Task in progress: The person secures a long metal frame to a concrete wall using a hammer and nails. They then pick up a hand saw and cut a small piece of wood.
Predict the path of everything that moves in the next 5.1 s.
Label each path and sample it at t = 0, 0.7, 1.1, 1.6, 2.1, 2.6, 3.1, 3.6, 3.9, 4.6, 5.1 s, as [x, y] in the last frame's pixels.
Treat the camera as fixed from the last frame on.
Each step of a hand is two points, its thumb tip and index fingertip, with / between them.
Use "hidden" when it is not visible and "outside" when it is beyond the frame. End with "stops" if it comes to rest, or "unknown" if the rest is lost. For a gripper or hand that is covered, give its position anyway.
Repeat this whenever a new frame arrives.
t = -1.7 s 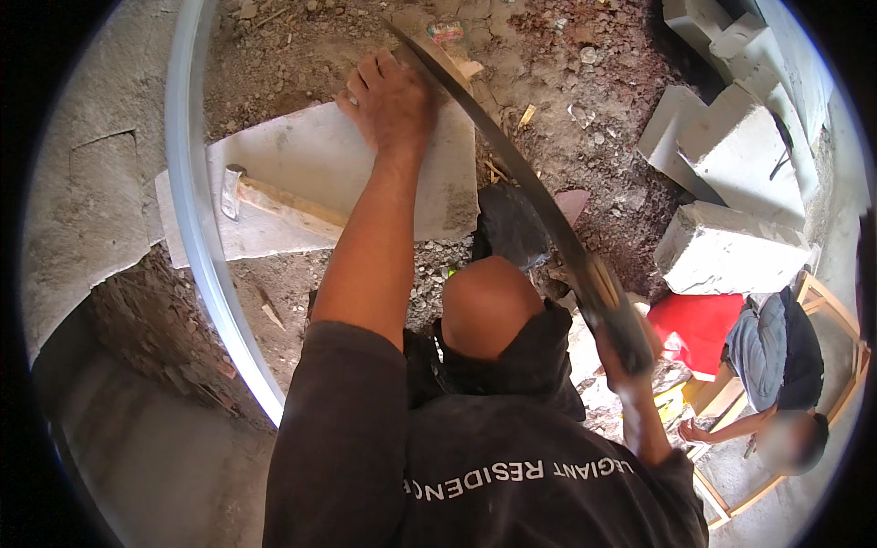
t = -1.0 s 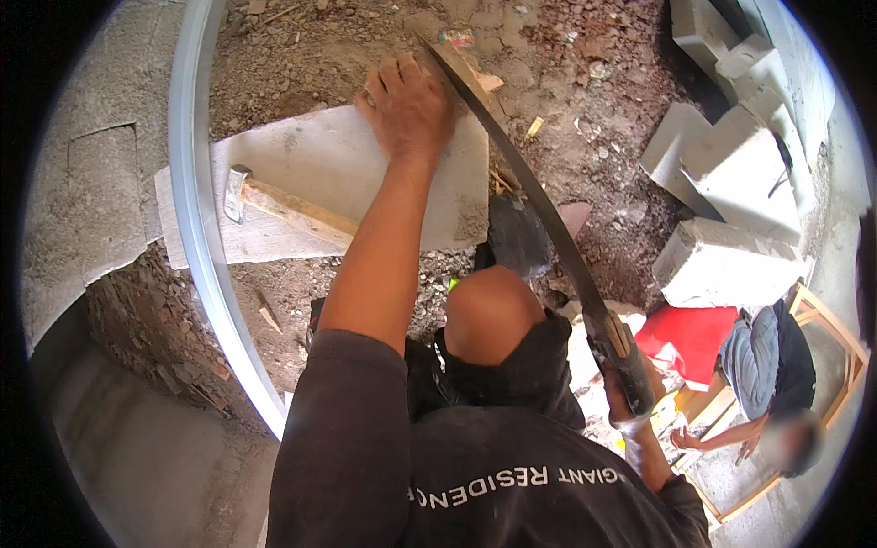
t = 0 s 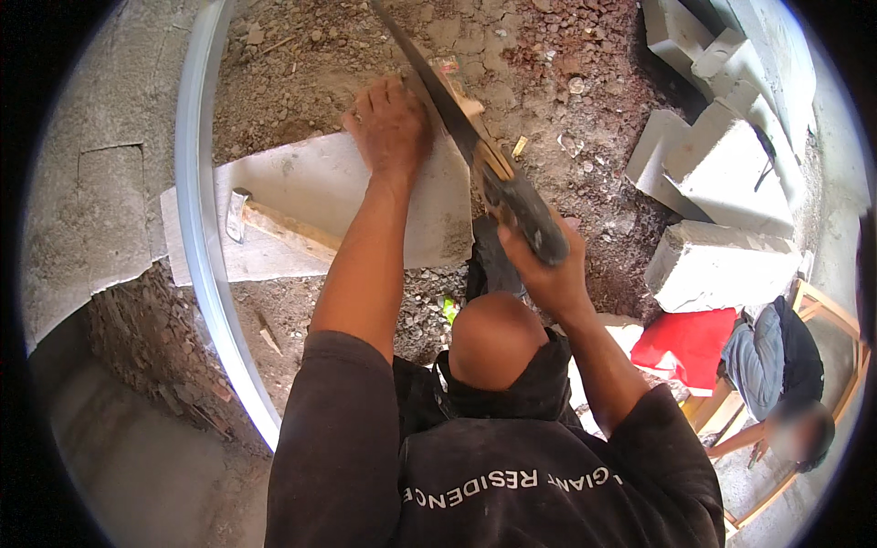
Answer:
hand saw: [473, 144] [533, 255] [475, 137] [514, 226] [563, 212] [558, 202] [490, 343] stops
small square wooden board: [430, 104] [441, 102] [435, 103] [440, 160] [409, 174] [393, 256] [395, 339] [386, 361] [378, 364] [348, 308] [403, 192]
narrow wooden strip: hidden hidden hidden hidden hidden hidden hidden outside outside [429, 388] [458, 447]
left hand: [412, 97]/[395, 79] [416, 94]/[400, 78] [414, 89]/[391, 78] [405, 104]/[395, 123] [356, 135]/[353, 152] [358, 209]/[340, 229] [374, 276]/[361, 283] [358, 324]/[364, 310] [358, 355]/[363, 328] [332, 328]/[336, 303] [374, 197]/[378, 178]
right hand: [511, 234]/[520, 195] [570, 358]/[583, 320] [512, 219]/[517, 191] [551, 321]/[573, 276] [580, 342]/[609, 305] [565, 282]/[567, 257] [399, 359]/[414, 327] [380, 377]/[389, 355] [356, 353]/[379, 330] [523, 164]/[508, 155] [493, 195]/[491, 166]

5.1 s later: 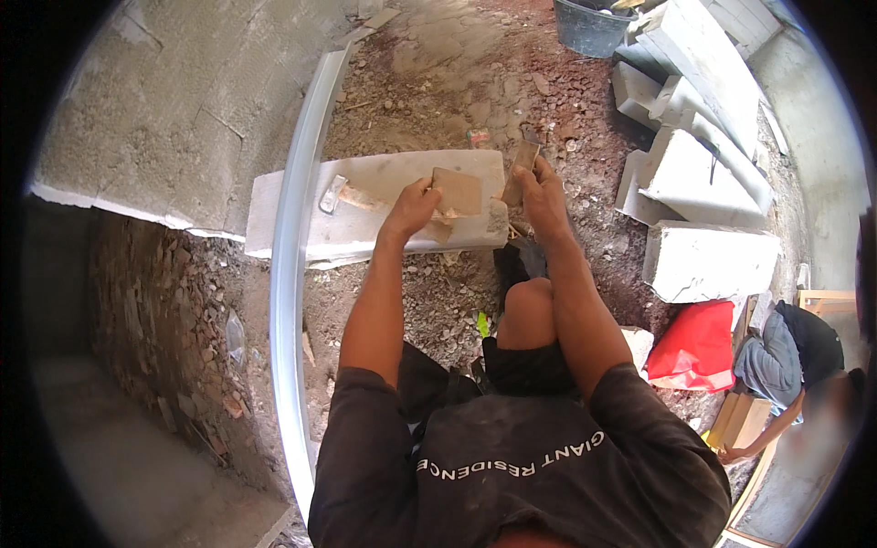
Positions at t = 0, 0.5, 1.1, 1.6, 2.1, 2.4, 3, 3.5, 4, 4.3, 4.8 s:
hand saw: [530, 137] [530, 137] [530, 137] [530, 137] [560, 205] [559, 207] [583, 198] [576, 146] [582, 163] [585, 161] [590, 155]
small square wooden board: [456, 193] [466, 184] [456, 185] [453, 180] [437, 177] [451, 166] [469, 167] [481, 164] stops
narrow wooden strip: [522, 170] [505, 170] [474, 172] [504, 199] [484, 214] stops
left hand: [438, 191]/[438, 186] [454, 196]/[435, 164] [466, 215]/[448, 180] [456, 209]/[432, 174] [439, 204]/[413, 169] [454, 191]/[427, 157] [474, 191]/[445, 158] [479, 176]/[464, 150] [476, 176]/[465, 150] [473, 174]/[460, 150] [469, 164]/[455, 146]
right hand: [517, 169]/[514, 161] [504, 168]/[504, 162] [480, 174]/[480, 169] [507, 198]/[505, 194] [558, 285]/[569, 279] [551, 300]/[556, 283] [572, 296]/[576, 280] [567, 267]/[576, 249] [561, 276]/[567, 258] [555, 284]/[568, 249] [558, 287]/[569, 244]

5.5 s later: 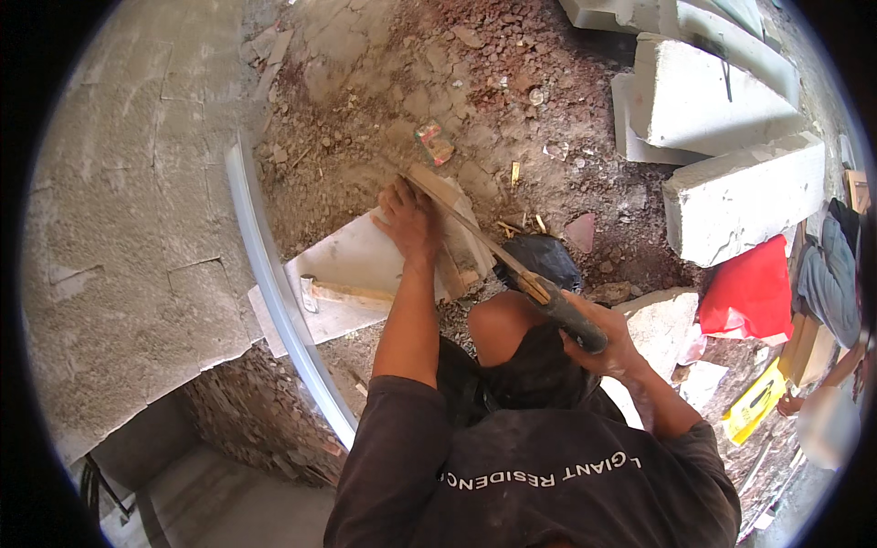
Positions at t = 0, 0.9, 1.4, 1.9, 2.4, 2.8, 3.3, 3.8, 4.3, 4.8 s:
hand saw: [502, 255] [517, 258] [532, 262] [520, 242] [508, 228] [542, 250] [526, 238] [502, 216] [470, 195] [443, 175]
left hand: [421, 195]/[400, 179] [427, 194]/[401, 182] [432, 194]/[407, 183] [433, 191]/[406, 180] [433, 187]/[406, 175] stops
right hand: [567, 343]/[564, 294] [591, 339]/[583, 298] [600, 335]/[586, 299] [587, 308]/[572, 274] [558, 280]/[552, 248] [598, 319]/[592, 290] [580, 300]/[570, 269] [549, 271]/[545, 242] [529, 246]/[525, 224] [522, 239]/[520, 220]

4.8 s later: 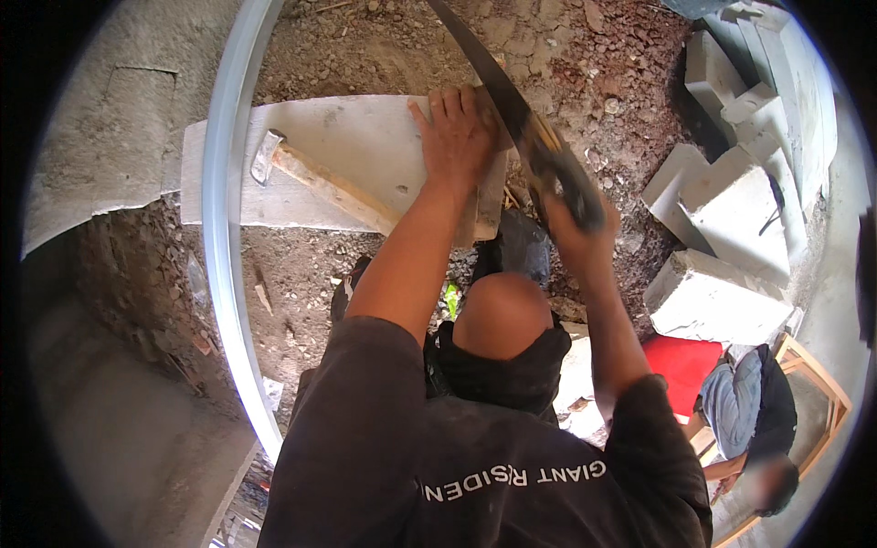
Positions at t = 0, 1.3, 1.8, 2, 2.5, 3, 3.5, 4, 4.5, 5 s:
hand saw: [513, 112] [542, 189] [503, 90] [559, 232] [547, 209] [522, 146] [529, 154] [565, 199] [541, 196] [622, 232]
small square wooden board: [491, 116] [486, 114] [487, 111] [486, 109] [480, 114] [481, 109] [493, 109] [490, 104] [485, 102] [472, 103]
left hand: [485, 114]/[465, 86] [477, 107]/[457, 81] [480, 110]/[459, 82] [479, 109]/[458, 82] [474, 108]/[453, 81] [475, 104]/[457, 76] [482, 106]/[464, 77] [475, 99]/[454, 72] [474, 100]/[454, 73] [468, 94]/[446, 64]
right hand: [564, 226]/[568, 207] [567, 295]/[583, 263] [538, 182]/[547, 156] [595, 351]/[608, 323] [580, 304]/[593, 272] [551, 241]/[558, 216] [541, 247]/[559, 218] [582, 310]/[595, 290] [569, 312]/[586, 281] [607, 323]/[632, 303]

